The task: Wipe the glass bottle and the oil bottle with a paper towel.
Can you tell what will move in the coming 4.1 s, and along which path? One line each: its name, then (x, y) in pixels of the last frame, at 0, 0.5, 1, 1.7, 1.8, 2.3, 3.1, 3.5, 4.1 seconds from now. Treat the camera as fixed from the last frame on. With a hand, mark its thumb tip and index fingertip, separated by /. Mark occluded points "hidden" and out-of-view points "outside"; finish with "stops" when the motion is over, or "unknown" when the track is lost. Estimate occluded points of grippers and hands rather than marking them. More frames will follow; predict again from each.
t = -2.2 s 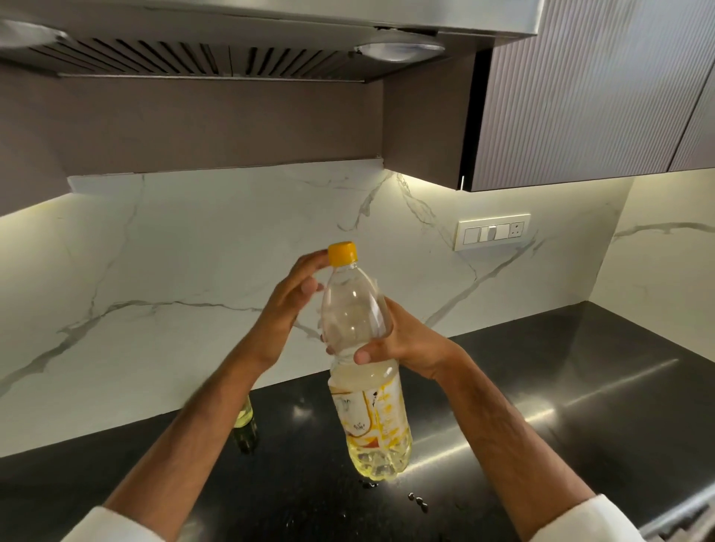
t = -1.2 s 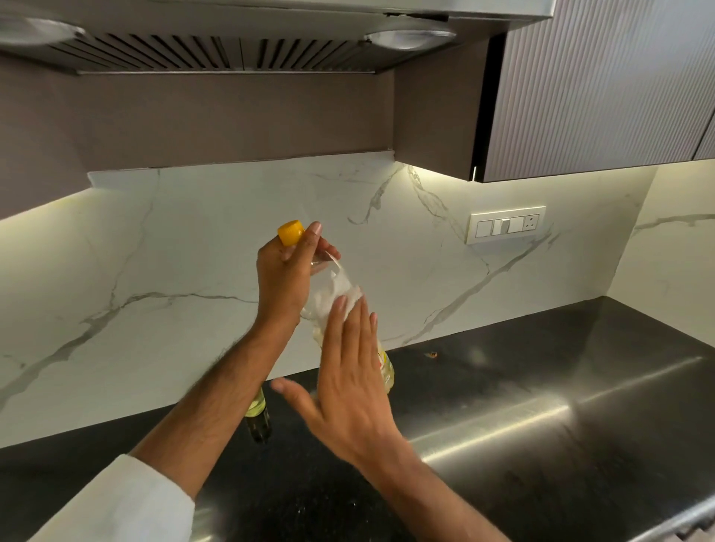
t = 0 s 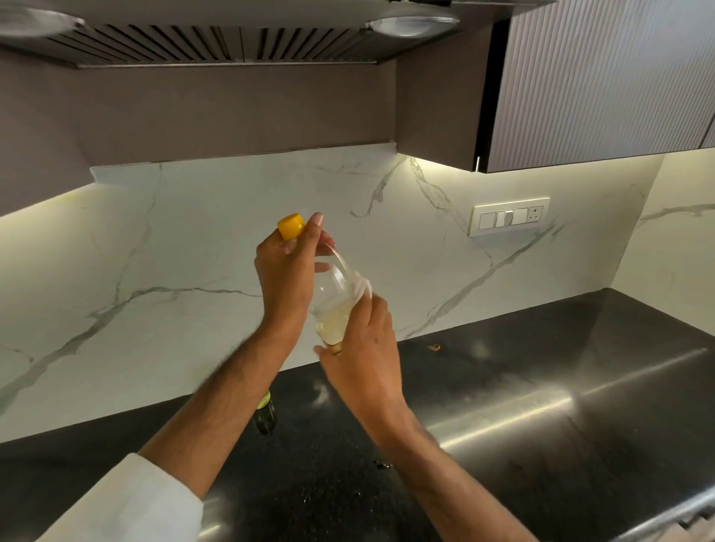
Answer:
clear plastic oil bottle with yellow cap: (333, 304) (324, 336) (321, 301) (337, 315) (336, 331) (324, 311) (318, 331) (337, 334) (296, 312)
white paper towel: (357, 291) (352, 292) (346, 293) (355, 283) (355, 285) (354, 291) (348, 312) (353, 326) (359, 342)
left hand: (312, 219)/(326, 238) (331, 241)/(337, 254) (306, 222)/(317, 232) (333, 233)/(338, 242) (338, 243)/(344, 252) (315, 227)/(330, 242) (330, 238)/(332, 255) (318, 230)/(321, 245) (270, 234)/(281, 245)
right hand: (310, 352)/(356, 286) (321, 371)/(315, 311) (307, 351)/(340, 293) (313, 349)/(338, 292) (319, 362)/(328, 305) (301, 345)/(351, 283) (348, 273)/(305, 293) (371, 284)/(322, 318) (343, 366)/(349, 335)

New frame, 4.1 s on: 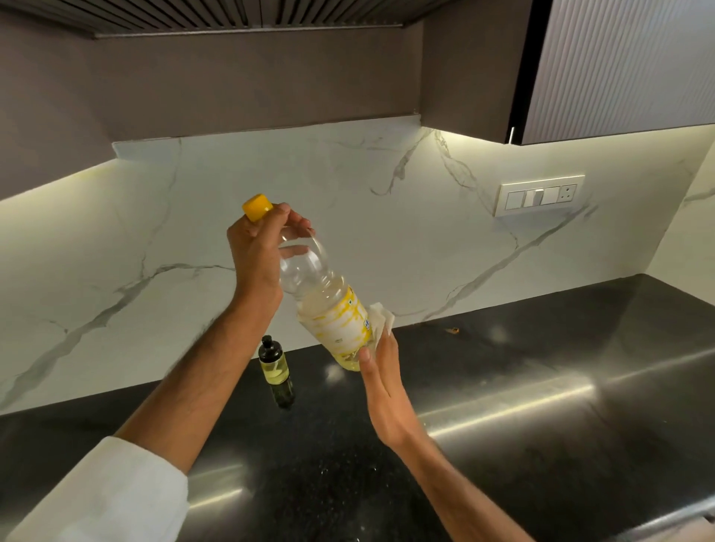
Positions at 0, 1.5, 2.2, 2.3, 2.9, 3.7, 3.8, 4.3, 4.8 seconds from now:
clear plastic oil bottle with yellow cap: (316, 291) (298, 298) (289, 292) (286, 293) (284, 314) (267, 320) (265, 321) (251, 329) (248, 334)
white paper towel: (379, 322) (377, 347) (338, 346) (340, 350) (324, 381) (328, 364) (328, 362) (299, 399) (297, 393)
left hand: (290, 210)/(301, 222) (263, 225)/(276, 235) (238, 230)/(254, 238) (235, 228)/(252, 237) (249, 243)/(261, 250) (235, 253)/(248, 259) (234, 254)/(245, 261) (198, 252)/(213, 260) (220, 262)/(233, 268)
right hand: (363, 346)/(368, 315) (381, 351)/(375, 332) (365, 341)/(343, 335) (377, 336)/(336, 331) (379, 347)/(331, 350) (344, 366)/(327, 350) (353, 354)/(325, 347) (354, 345)/(300, 351) (337, 363)/(291, 384)

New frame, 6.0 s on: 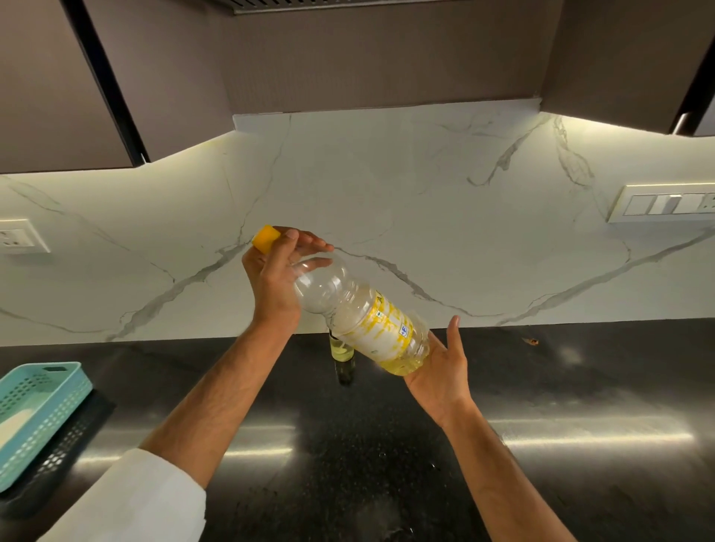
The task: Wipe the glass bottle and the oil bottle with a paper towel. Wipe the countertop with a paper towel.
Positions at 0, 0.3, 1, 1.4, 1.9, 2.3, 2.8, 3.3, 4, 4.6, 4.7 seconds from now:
clear plastic oil bottle with yellow cap: (344, 304) (332, 311) (295, 345) (280, 354) (265, 366) (275, 342) (293, 314) (302, 311) stops
white paper towel: (400, 342) (410, 334) (312, 343) (319, 297) (261, 306) (329, 334) (361, 378) (353, 387) (359, 446) (361, 461) (361, 463)
left hand: (297, 234)/(312, 241) (301, 240)/(315, 247) (292, 277)/(299, 288) (274, 295)/(283, 302) (272, 315)/(269, 325) (285, 300)/(285, 302) (302, 275)/(301, 278) (295, 283)/(280, 272) (341, 416)/(346, 423) (358, 453)/(361, 446) (357, 454)/(361, 446)
right hand: (449, 320)/(401, 318) (418, 332)/(408, 314) (296, 352)/(292, 325) (310, 305)/(308, 299) (249, 311)/(252, 303) (319, 337)/(327, 332) (360, 369)/(362, 373) (356, 380)/(356, 380) (368, 451)/(375, 435) (363, 464)/(373, 456) (367, 470)/(376, 468)

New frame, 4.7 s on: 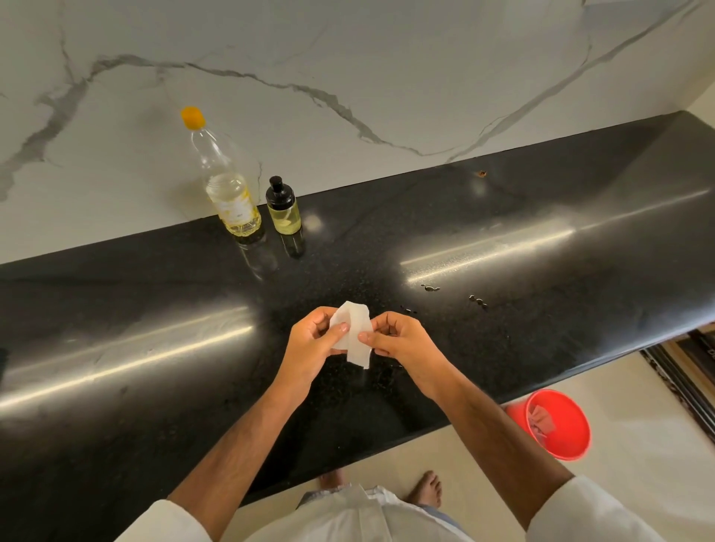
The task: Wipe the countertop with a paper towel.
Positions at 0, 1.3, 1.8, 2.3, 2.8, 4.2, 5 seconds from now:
white paper towel: (352, 332) (392, 353) (448, 368) (440, 362) (384, 380) (366, 423) (285, 376)
left hand: (346, 325)/(347, 316) (396, 362)/(406, 355) (370, 360)/(374, 354) (335, 377)/(345, 368) (314, 392)/(325, 383) (278, 478)/(286, 457) (162, 491)/(164, 457)
right hand: (360, 337)/(367, 332) (396, 365)/(389, 338) (467, 367)/(455, 357) (417, 395)/(436, 357) (355, 442)/(375, 379) (355, 496)/(360, 419) (247, 433)/(284, 375)

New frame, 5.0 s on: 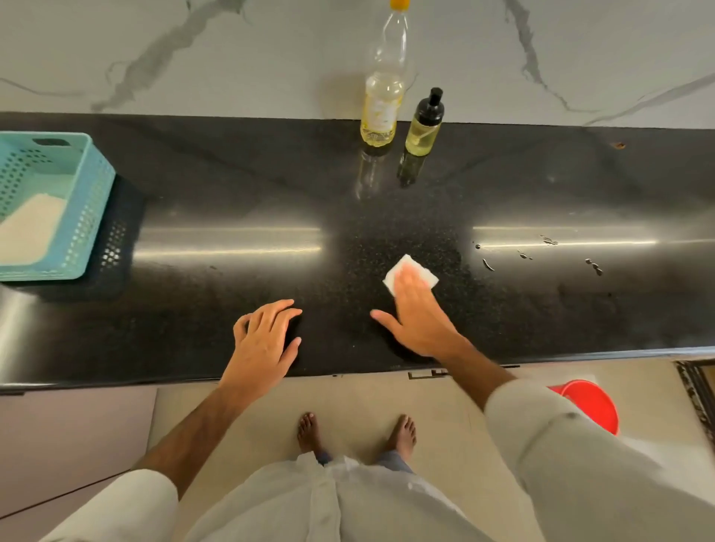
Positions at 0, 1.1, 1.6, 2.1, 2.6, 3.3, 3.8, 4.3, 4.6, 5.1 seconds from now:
white paper towel: (410, 277) (496, 334) (489, 321) (478, 238) (482, 229) (498, 234) (559, 217) (569, 261) (549, 198) (613, 275)
left hand: (296, 339)/(294, 315) (386, 331)/(394, 306) (422, 318)/(426, 291) (433, 310)/(423, 280) (433, 311)/(418, 279) (431, 309)/(416, 270) (474, 291)/(451, 263) (487, 283)/(453, 266) (485, 283)/(452, 267) (534, 289)/(519, 262)
right hand: (373, 314)/(401, 279) (477, 372)/(499, 329) (470, 372)/(482, 318) (447, 281)/(463, 242) (454, 264)/(472, 229) (472, 276)/(493, 241) (532, 245)/(550, 215) (567, 293)/(555, 254) (530, 226)/(534, 202) (591, 302)/(601, 269)

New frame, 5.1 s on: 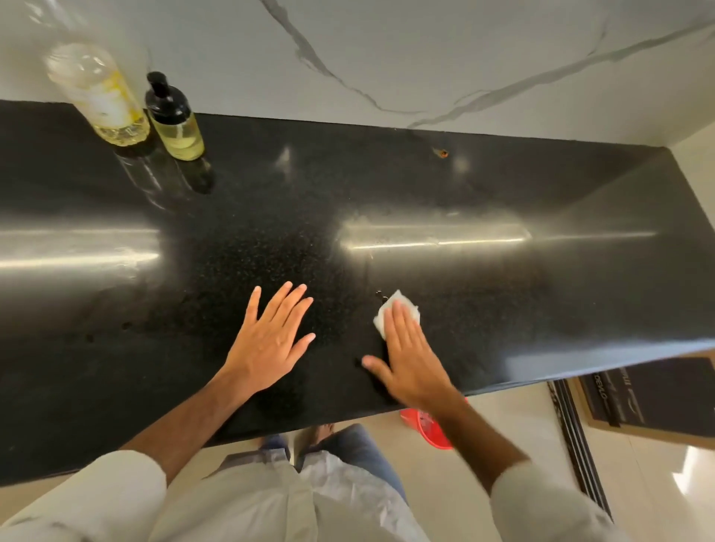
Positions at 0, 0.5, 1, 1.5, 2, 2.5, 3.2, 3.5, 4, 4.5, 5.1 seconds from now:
white paper towel: (397, 314) (392, 344) (422, 219) (491, 256) (464, 343) (463, 316) (420, 298) (416, 279) (317, 289) (403, 234) (449, 243)
left hand: (306, 334)/(300, 299) (307, 334)/(302, 299) (317, 329)/(302, 303) (356, 330)/(344, 306) (360, 330)/(344, 307) (362, 331)/(345, 307) (362, 331)/(346, 308) (361, 332)/(349, 306) (267, 360)/(255, 328) (272, 355)/(267, 321) (318, 336)/(311, 308)
right hand: (365, 350)/(392, 304) (374, 409)/(381, 345) (387, 264)/(408, 227) (470, 285)/(480, 251) (465, 384)/(460, 327) (451, 371)/(452, 317) (415, 351)/(406, 302) (401, 316)/(406, 270) (296, 359)/(306, 301) (371, 252)/(393, 229) (425, 270)/(442, 240)

